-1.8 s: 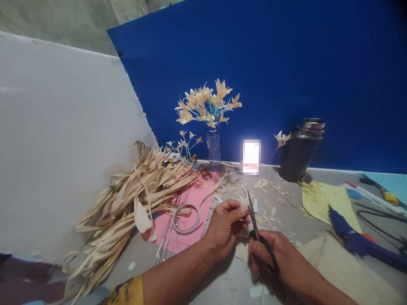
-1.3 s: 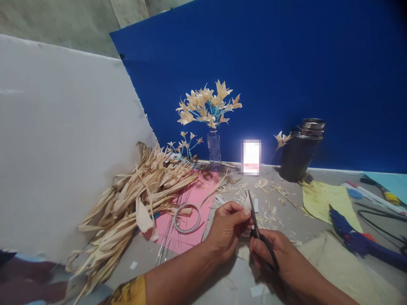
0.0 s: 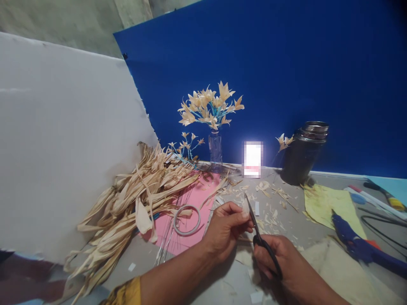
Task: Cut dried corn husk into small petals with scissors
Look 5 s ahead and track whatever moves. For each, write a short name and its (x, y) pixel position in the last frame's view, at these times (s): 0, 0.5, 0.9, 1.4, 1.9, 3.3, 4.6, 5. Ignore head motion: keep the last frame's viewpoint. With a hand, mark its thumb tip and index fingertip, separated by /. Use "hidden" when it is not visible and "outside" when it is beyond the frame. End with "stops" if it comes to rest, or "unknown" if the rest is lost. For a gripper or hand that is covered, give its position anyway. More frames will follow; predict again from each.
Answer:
black-handled scissors: (259, 236) (280, 217) (279, 222) (279, 221) (263, 230) (281, 226) (258, 243) (260, 245)
small corn husk piece: (245, 209) (255, 225) (258, 235) (258, 222) (244, 216) (258, 235) (240, 211) (238, 210)
left hand: (251, 216)/(242, 217) (254, 231)/(249, 227) (258, 236)/(253, 231) (264, 227)/(252, 227) (248, 210)/(238, 212) (264, 241)/(257, 237) (242, 213)/(236, 213) (243, 214)/(236, 213)
right hand: (247, 248)/(265, 266) (258, 226)/(260, 224) (259, 234)/(264, 231) (255, 229)/(262, 229) (254, 235)/(261, 256) (260, 235)/(264, 231) (249, 259)/(271, 278) (250, 260)/(275, 280)

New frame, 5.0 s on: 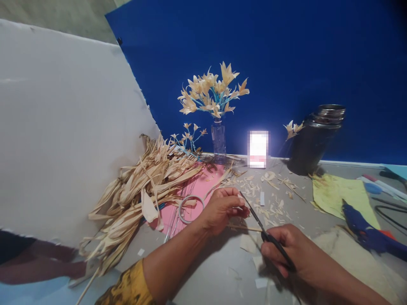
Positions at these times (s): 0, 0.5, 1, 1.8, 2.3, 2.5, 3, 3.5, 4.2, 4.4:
black-handled scissors: (265, 234) (288, 210) (284, 216) (295, 211) (298, 209) (302, 205) (293, 203) (297, 211) (317, 194) (305, 199)
small corn husk piece: (242, 199) (259, 215) (267, 222) (272, 223) (272, 220) (276, 217) (251, 201) hidden hidden hidden
small corn husk piece: (248, 243) (248, 243) (248, 243) (248, 243) (248, 243) (248, 243) (248, 243) (248, 243) (248, 243) (253, 236)
left hand: (248, 203)/(240, 203) (259, 214)/(253, 214) (271, 221)/(260, 223) (271, 219)/(262, 225) (267, 219)/(257, 225) (261, 206)/(265, 211) (254, 195)/(247, 200) (264, 172)/(259, 176) (249, 214)/(252, 220) (244, 243)/(246, 238)
right hand: (255, 248)/(280, 267) (263, 220)/(267, 215) (261, 227)/(268, 221) (272, 220)/(274, 216) (283, 221)/(281, 218) (276, 212)/(279, 211) (272, 210)/(278, 212) (275, 215)/(282, 218) (293, 196)/(298, 201) (284, 202)/(289, 208)

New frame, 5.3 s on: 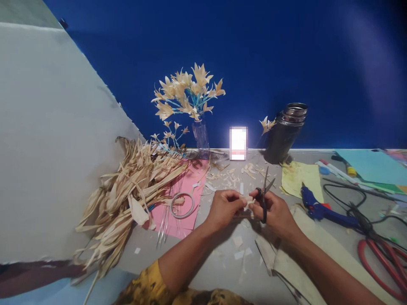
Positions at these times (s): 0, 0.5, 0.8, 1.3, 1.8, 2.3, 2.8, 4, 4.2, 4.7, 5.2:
small corn husk piece: (249, 200) (246, 201) (249, 202) (252, 209) (250, 208) (249, 206) (246, 208) (249, 213) stops
left hand: (249, 202)/(246, 206) (250, 204)/(246, 206) (258, 212)/(251, 214) (248, 213)/(247, 206) (249, 208)/(249, 215) (244, 207)/(251, 204) (251, 208)/(245, 209) (250, 210)/(247, 213) (246, 205)/(242, 209) (246, 208)/(243, 212) (247, 208)/(244, 213)
right hand: (250, 205)/(251, 197) (249, 205)/(250, 200) (251, 204)/(254, 201) (248, 201)/(254, 199) (249, 204)/(253, 200) (251, 199)/(252, 199) (247, 210)/(253, 207) (247, 214)/(253, 209) (257, 204)/(257, 201) (256, 209)/(256, 206) (251, 212)/(253, 207)

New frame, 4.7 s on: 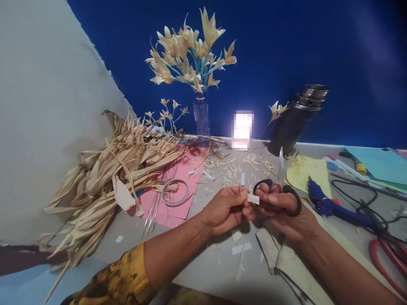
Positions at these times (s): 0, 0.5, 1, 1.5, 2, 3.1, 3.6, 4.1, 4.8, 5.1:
black-handled scissors: (281, 187) (277, 189) (277, 189) (278, 188) (282, 187) (288, 184) (266, 186) (247, 202) stops
small corn husk piece: (253, 199) (256, 199) (255, 200) (255, 202) (252, 198) (257, 196) (246, 187) (237, 177) stops
left hand: (252, 195)/(247, 200) (254, 195)/(248, 202) (253, 195)/(246, 203) (254, 195)/(246, 204) (248, 188)/(243, 195) (255, 197)/(246, 197) (251, 192)/(242, 190) (242, 183)/(234, 184) stops
right hand: (264, 198)/(263, 195) (258, 201)/(259, 196) (259, 202)/(259, 199) (261, 199)/(261, 197) (254, 195)/(259, 193) (260, 193)/(264, 188) (256, 189)/(251, 195) (237, 206)/(242, 224) (233, 209)/(247, 227) (232, 210)/(248, 228)

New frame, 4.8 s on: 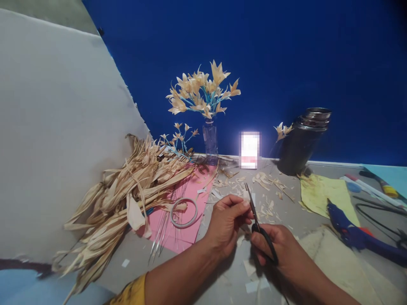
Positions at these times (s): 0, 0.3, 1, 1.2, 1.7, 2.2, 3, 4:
black-handled scissors: (258, 225) (258, 225) (269, 218) (289, 207) (275, 217) (264, 234) (267, 231) (278, 210)
small corn husk piece: (247, 199) (246, 199) (245, 200) (261, 223) (255, 215) (243, 200) (238, 194) (250, 207)
left hand: (253, 204)/(245, 206) (252, 204)/(244, 206) (250, 204)/(243, 202) (260, 218)/(253, 218) (258, 211)/(248, 212) (246, 202)/(238, 204) (245, 196)/(239, 200) (251, 202)/(242, 203)
right hand: (244, 234)/(262, 256) (244, 234)/(263, 258) (256, 222)/(269, 249) (267, 215)/(267, 213) (263, 225)/(264, 236) (258, 247)/(275, 274) (257, 248)/(282, 269) (259, 221)/(261, 221)

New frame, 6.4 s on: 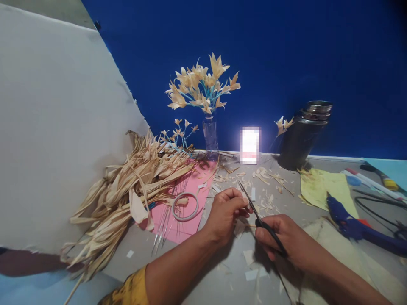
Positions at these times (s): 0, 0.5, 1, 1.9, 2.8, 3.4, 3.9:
black-handled scissors: (259, 220) (267, 211) (288, 202) (258, 221) (259, 221) (286, 210) (285, 210)
small corn husk piece: (247, 202) (249, 203) (262, 215) (240, 194) (239, 192) (259, 216) (266, 221)
left hand: (251, 202)/(243, 204) (250, 206)/(244, 201) (267, 216)/(256, 214) (244, 197)/(237, 199) (246, 197)/(239, 200) (271, 223)/(260, 221) (271, 225)/(261, 224)
right hand: (247, 232)/(270, 252) (251, 221)/(265, 236) (264, 210)/(268, 207) (248, 233)/(262, 249) (246, 234)/(266, 251) (259, 226)/(267, 217) (260, 226)/(268, 219)

